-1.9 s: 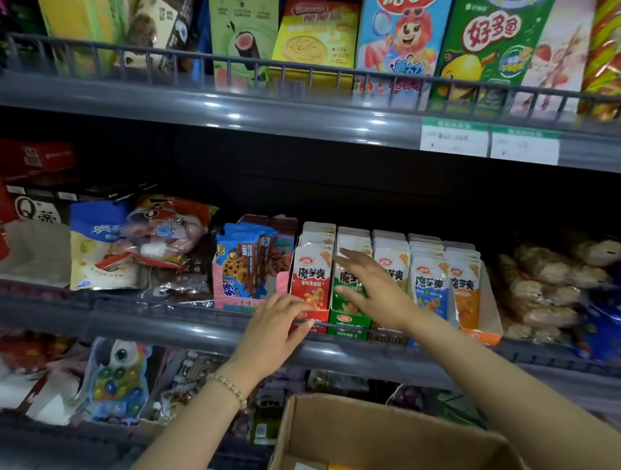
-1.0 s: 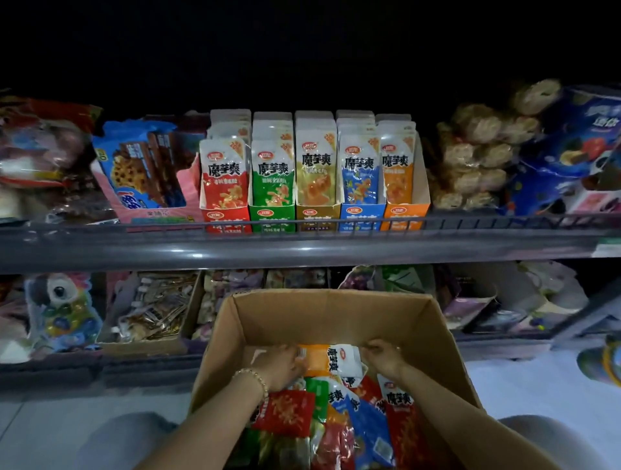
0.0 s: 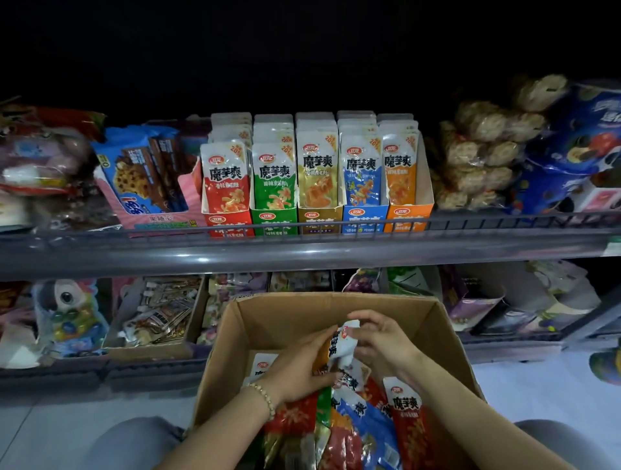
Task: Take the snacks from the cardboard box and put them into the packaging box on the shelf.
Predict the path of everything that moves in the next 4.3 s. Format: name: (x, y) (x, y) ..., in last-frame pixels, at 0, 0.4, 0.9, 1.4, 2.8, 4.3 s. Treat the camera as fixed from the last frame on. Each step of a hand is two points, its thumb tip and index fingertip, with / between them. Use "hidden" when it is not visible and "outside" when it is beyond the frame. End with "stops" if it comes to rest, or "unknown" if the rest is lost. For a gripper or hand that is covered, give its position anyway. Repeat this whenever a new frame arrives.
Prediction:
orange snack packet: (333, 351) (307, 314) (283, 287) (270, 206) (423, 139) (401, 180)
yellow snack packet: (346, 351) (330, 334) (352, 291) (334, 138) (318, 170) (318, 170)
left hand: (346, 373)/(339, 320) (324, 325)/(326, 323) (272, 268)/(288, 271) (280, 199)/(276, 191) (407, 188)/(403, 163) (304, 360)/(297, 337)
right hand: (345, 331)/(343, 319) (350, 293)/(344, 294) (355, 270)/(377, 224) (345, 129)/(362, 95) (448, 114)/(454, 85) (365, 347)/(359, 330)

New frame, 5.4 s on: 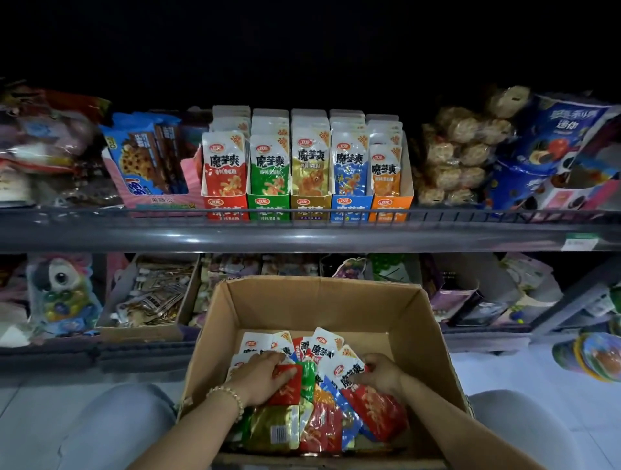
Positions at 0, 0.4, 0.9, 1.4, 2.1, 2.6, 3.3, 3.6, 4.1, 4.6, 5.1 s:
red snack packet: (367, 392) (339, 323) (320, 294) (334, 274) (299, 246) (260, 210) (236, 116) (223, 169) stops
red snack packet: hidden (320, 284) (285, 258) (293, 252) (277, 227) (238, 198) (227, 111) hidden hidden hidden hidden
blue snack packet: (338, 405) (338, 405) (338, 405) (338, 405) (338, 405) (338, 405) (338, 405) (338, 405) (338, 405) (338, 405) (336, 362)
left hand: (298, 369)/(286, 351) (327, 316)/(320, 303) (319, 284)/(304, 273) (304, 240)/(301, 237) (299, 258)/(292, 225) (261, 238)/(256, 211) (206, 194)/(202, 170) (219, 209)/(219, 180) (229, 222)/(226, 187) (292, 322)/(293, 298) (303, 362)/(293, 359)
right hand: (348, 382)/(350, 373) (347, 310)/(342, 309) (331, 285)/(338, 273) (336, 278)/(336, 270) (305, 230)/(327, 175) (266, 167)/(271, 147) (242, 121)/(255, 73) (226, 172)/(215, 124) (239, 181)/(235, 134) (328, 316)/(321, 291) (335, 361)/(339, 350)

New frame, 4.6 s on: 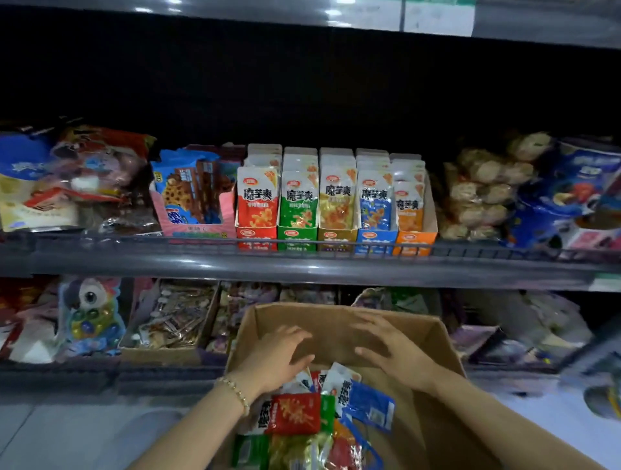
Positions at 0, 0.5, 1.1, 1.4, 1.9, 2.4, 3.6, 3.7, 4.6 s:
blue snack packet: (359, 398) (356, 404) (357, 391) (363, 352) (364, 317) (343, 297) (375, 200) stops
red snack packet: hidden hidden (307, 386) (334, 376) (328, 318) (317, 277) (326, 217) (319, 217) (255, 201)
left hand: (316, 353)/(317, 328) (323, 395)/(312, 390) (334, 373)/(313, 357) (354, 357)/(348, 355) (331, 307)/(335, 300) (354, 305)/(347, 287) (335, 214)/(331, 220) (329, 212)/(325, 217) (260, 241)/(254, 213)
right hand: (353, 349)/(346, 323) (355, 395)/(358, 384) (346, 385)/(354, 388) (359, 334)/(354, 338) (358, 305)/(355, 301) (362, 286)/(372, 240) (367, 180)/(372, 156) (347, 173)/(346, 153) (257, 191)/(249, 158)

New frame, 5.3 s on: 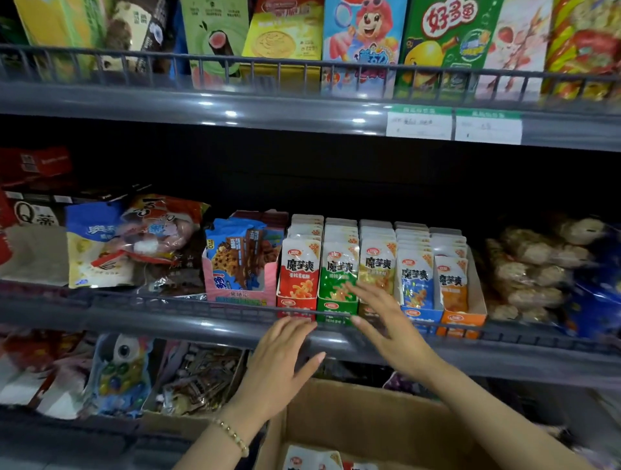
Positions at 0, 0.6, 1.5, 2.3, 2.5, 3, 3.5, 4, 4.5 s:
red snack packet: hidden outside (360, 452) (363, 390) (351, 386) (322, 302) (299, 267) stops
green snack packet: hidden outside (383, 469) (345, 409) (315, 378) (256, 330) (250, 317) (292, 314) (368, 253)
left hand: (324, 351)/(317, 312) outside (348, 443)/(319, 411) (361, 380)/(353, 367) (346, 354)/(335, 347) (260, 324)/(258, 310) (250, 310)/(248, 296) (294, 312)/(286, 303) (324, 304)/(314, 280)
right hand: (351, 317)/(346, 283) outside (384, 437)/(380, 447) (373, 390)/(377, 335) (351, 379)/(355, 301) (330, 293)/(333, 254) (307, 260)/(306, 232) (312, 273)/(310, 234) (387, 247)/(395, 214)

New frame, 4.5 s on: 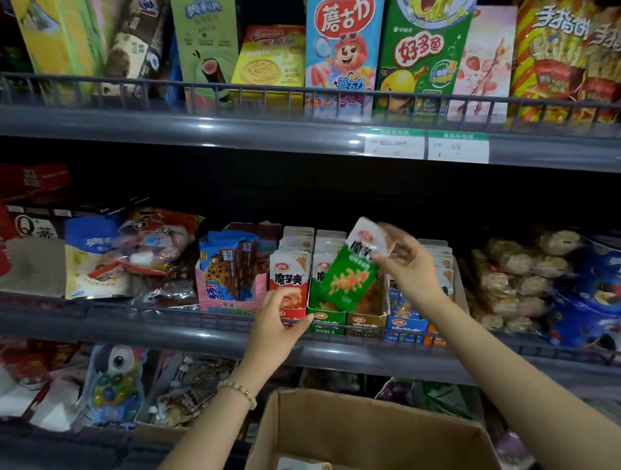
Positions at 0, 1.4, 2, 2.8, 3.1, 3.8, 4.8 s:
green snack packet: (354, 265) (328, 282) stops
orange snack packet: hidden outside outside outside (352, 418) (345, 381) (447, 279)
blue snack packet: hidden outside outside outside outside (311, 395) (392, 303)
left hand: (312, 314)/(303, 291) (337, 463)/(335, 437) outside outside/(343, 458) (356, 425)/(362, 423) (345, 386)/(335, 364) (401, 281)/(383, 288)
right hand: (372, 259)/(379, 228) (372, 452)/(367, 409) outside outside (379, 439)/(367, 434) (350, 362)/(354, 315) (451, 268)/(455, 241)

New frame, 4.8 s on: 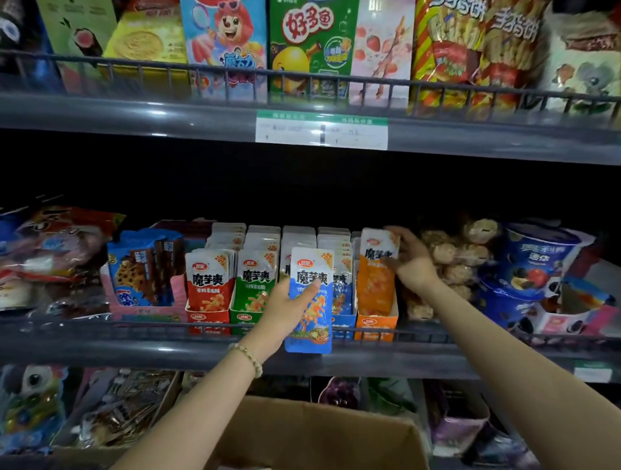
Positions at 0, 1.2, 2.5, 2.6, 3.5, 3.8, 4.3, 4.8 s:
orange snack packet: (376, 272) (372, 287) stops
blue snack packet: (310, 300) (354, 248) (334, 285) stops
red snack packet: outside outside outside outside outside outside (257, 426) (240, 430)
left hand: (322, 277)/(310, 285) (315, 303)/(314, 288) (256, 465)/(260, 429) outside/(258, 453) outside outside/(266, 462) (249, 413)/(253, 407) (256, 390)/(248, 377)
right hand: (382, 261)/(386, 233) (370, 233)/(374, 212) (312, 439)/(306, 410) outside/(306, 443) outside (348, 454)/(345, 458) (309, 409)/(304, 402) (268, 386)/(279, 358)

